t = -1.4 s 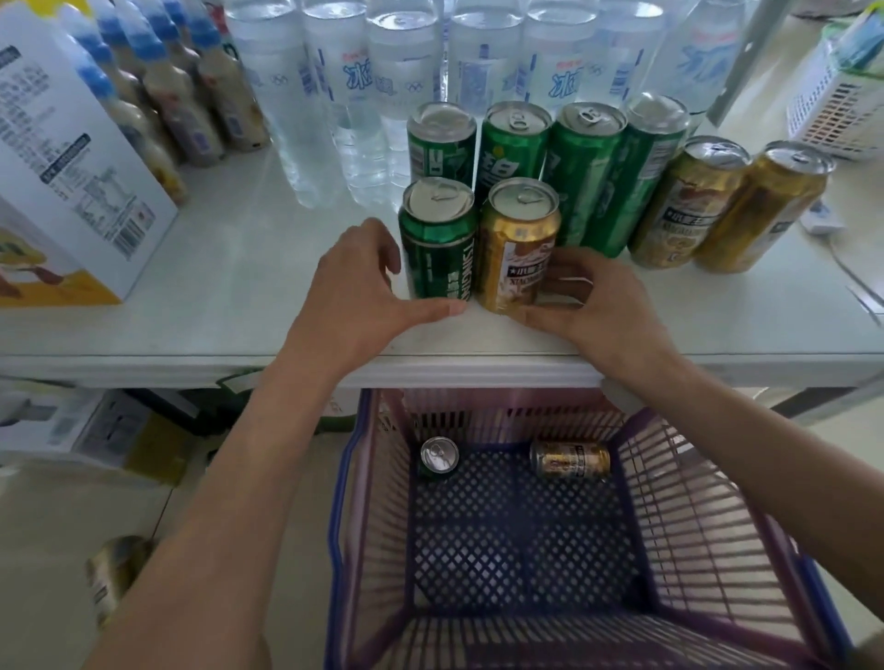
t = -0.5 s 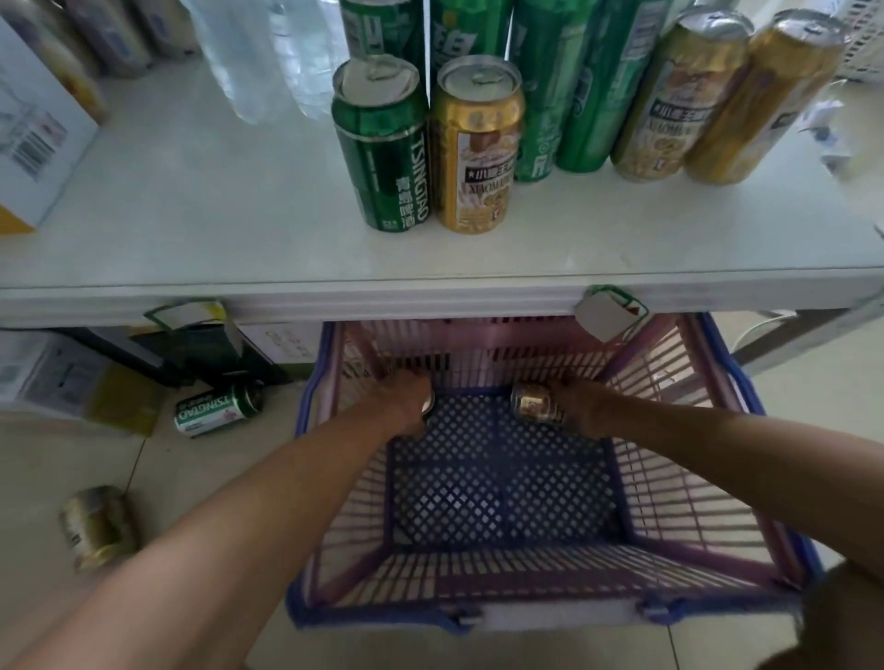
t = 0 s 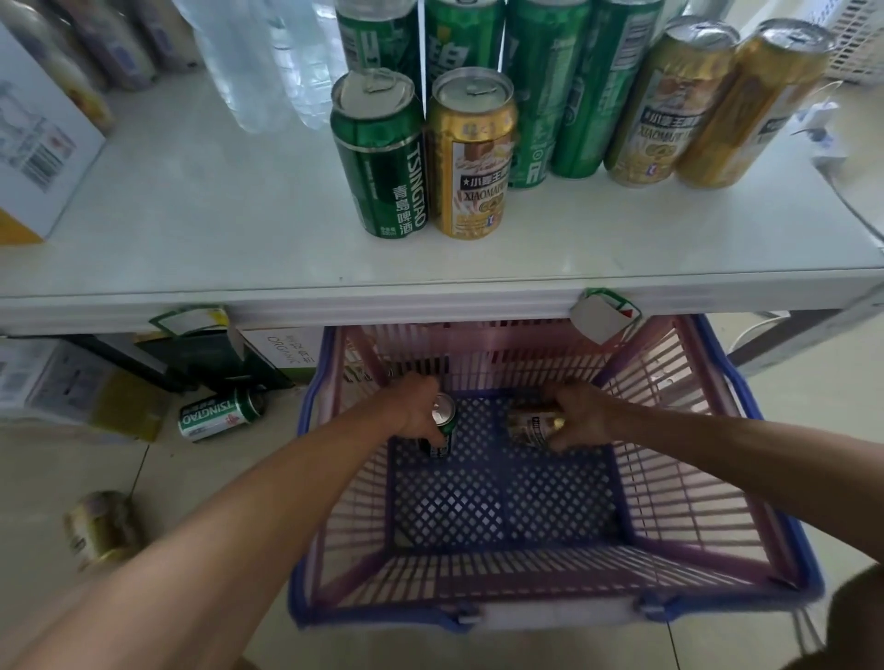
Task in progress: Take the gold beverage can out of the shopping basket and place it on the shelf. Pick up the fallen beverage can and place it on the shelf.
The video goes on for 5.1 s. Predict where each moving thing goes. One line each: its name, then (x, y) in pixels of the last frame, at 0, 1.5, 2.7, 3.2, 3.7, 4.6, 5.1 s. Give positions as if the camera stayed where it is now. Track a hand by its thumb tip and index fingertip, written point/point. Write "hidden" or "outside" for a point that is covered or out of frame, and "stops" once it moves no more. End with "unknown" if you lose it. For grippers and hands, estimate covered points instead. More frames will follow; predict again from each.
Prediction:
green Tsingtao can: (438, 421) (583, 147) (552, 147) (546, 143) stops
gold beverage can: (536, 426) (782, 52) (644, 136) (646, 131) (647, 117) stops
gold beverage can: (105, 529) (105, 529) (105, 529) (105, 529) (105, 529) (68, 531) (92, 527)
left hand: (446, 447)/(434, 401) (653, 158)/(549, 151) (567, 214)/(534, 221) (530, 227)/(513, 239) (490, 297)/(470, 310) (100, 536)/(69, 550) (128, 528)/(97, 544)
right hand: (551, 452)/(545, 410) (717, 94)/(762, 39) (598, 202)/(644, 160) (592, 201)/(647, 158) (599, 228)/(639, 236) (227, 455)/(230, 454) (218, 426)/(224, 401)

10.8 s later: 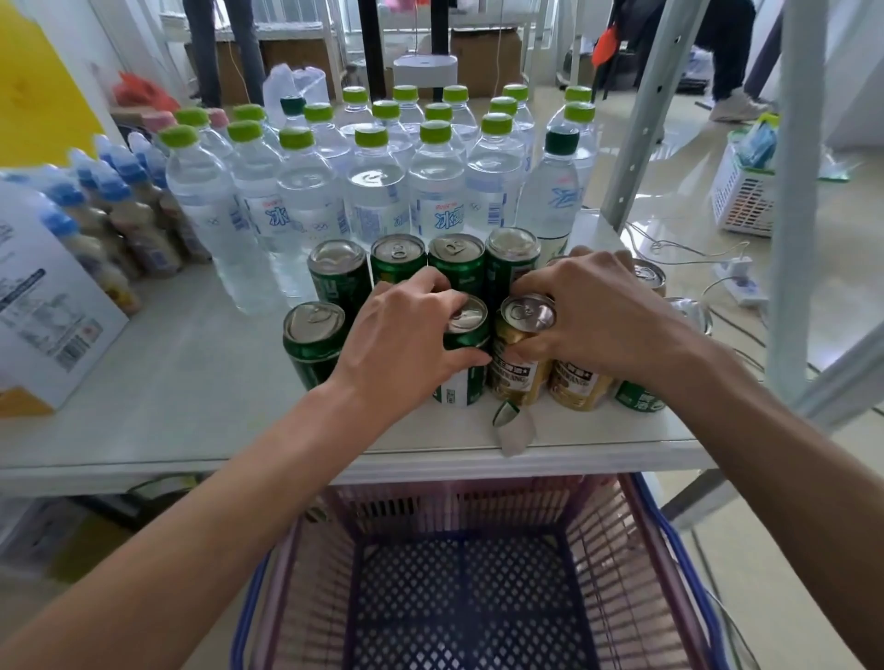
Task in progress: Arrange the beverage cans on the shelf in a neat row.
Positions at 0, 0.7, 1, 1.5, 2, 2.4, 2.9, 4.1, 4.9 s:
gold beverage can: (580, 380) (580, 380) (580, 380) (580, 380) (580, 380) (580, 380) (580, 380) (580, 380) (589, 355)
gold beverage can: (646, 278) (646, 278) (646, 278) (646, 278) (646, 278) (635, 290) (628, 275) stops
left hand: (490, 358)/(458, 300) (335, 367)/(325, 300) (328, 289)/(289, 241) (362, 283)/(351, 231) (388, 276)/(379, 240) (408, 275)/(404, 228) (406, 276)/(404, 227) (472, 362)/(453, 281) (360, 345)/(375, 298)
right hand: (501, 351)/(509, 301) (640, 384)/(667, 306) (648, 302)/(660, 237) (491, 290)/(477, 233) (488, 284)/(472, 225) (575, 299)/(578, 265) (622, 303)/(593, 274) (509, 356)/(508, 294) (620, 358)/(593, 289)

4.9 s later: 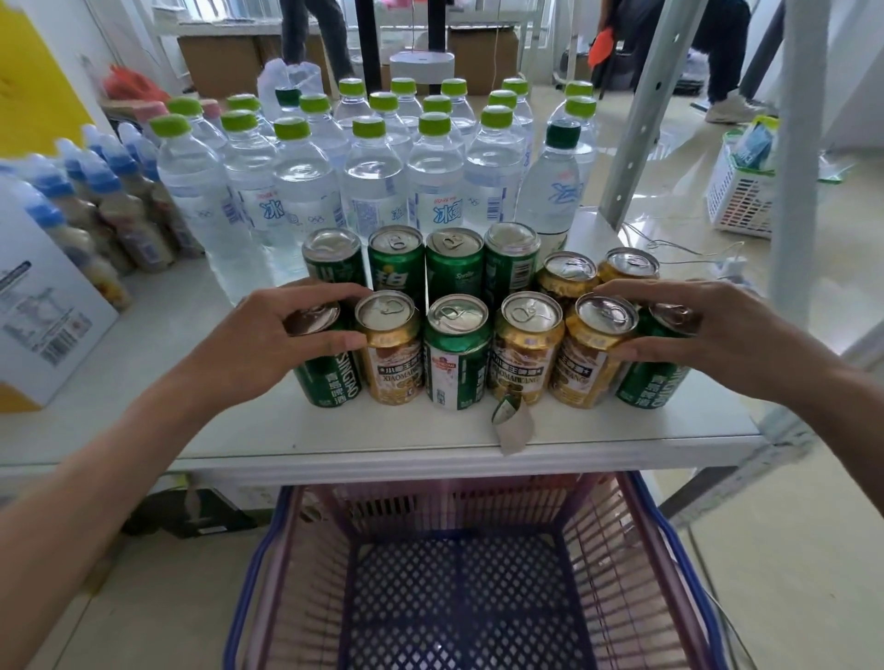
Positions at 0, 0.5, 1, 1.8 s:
left hand: (358, 340)/(373, 293) (381, 358)/(382, 294) (380, 356)/(374, 294) (364, 357)/(329, 282)
right hand: (622, 354)/(594, 284) (618, 345)/(601, 286) (633, 347)/(599, 283) (616, 349)/(637, 271)

